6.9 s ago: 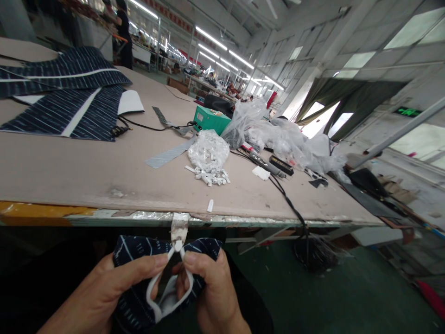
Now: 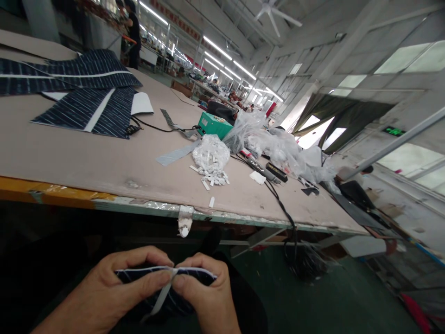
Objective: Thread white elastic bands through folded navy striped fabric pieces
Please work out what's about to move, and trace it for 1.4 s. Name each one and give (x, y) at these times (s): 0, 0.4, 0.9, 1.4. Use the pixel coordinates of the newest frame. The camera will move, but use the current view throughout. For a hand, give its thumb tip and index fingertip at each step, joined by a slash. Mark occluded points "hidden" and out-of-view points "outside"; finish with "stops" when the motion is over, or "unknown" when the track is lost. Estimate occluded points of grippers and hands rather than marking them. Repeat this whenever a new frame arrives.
navy striped fabric piece with white band: (164, 291) (165, 285) (171, 268) (175, 260)
left hand: (176, 271)/(168, 276) (174, 261)/(168, 267) (172, 256)/(162, 268) (176, 237)/(173, 254)
right hand: (170, 280)/(172, 274) (180, 276)/(175, 275) (182, 276)/(179, 276) (194, 245)/(191, 269)

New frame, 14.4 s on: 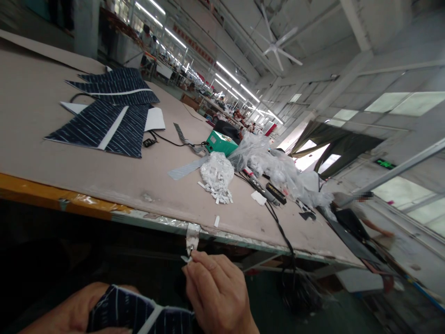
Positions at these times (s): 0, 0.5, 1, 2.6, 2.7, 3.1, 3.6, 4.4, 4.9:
navy striped fabric piece with white band: hidden hidden (165, 331) (182, 285) (182, 285) (182, 283) (183, 282) (184, 278) (185, 275)
right hand: (193, 266)/(184, 272) (197, 259)/(193, 252) (170, 320)/(175, 310) (199, 269)/(193, 287) (199, 268)/(192, 284) (198, 267)/(193, 285) (199, 261)/(194, 278) (202, 256)/(192, 278) (201, 254)/(189, 266)

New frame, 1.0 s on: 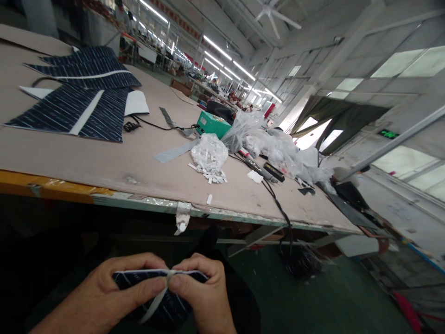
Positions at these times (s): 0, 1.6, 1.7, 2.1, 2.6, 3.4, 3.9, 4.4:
navy striped fabric piece with white band: (159, 297) (172, 257) (172, 257) (172, 256) (173, 255) (173, 250) (174, 248) (171, 255)
right hand: (161, 288)/(169, 280) (189, 242)/(184, 258) (188, 241)/(183, 256) (188, 240)/(184, 256) (188, 235)/(184, 251) (189, 230)/(181, 250) (188, 228)/(178, 241) (187, 235)/(179, 241)

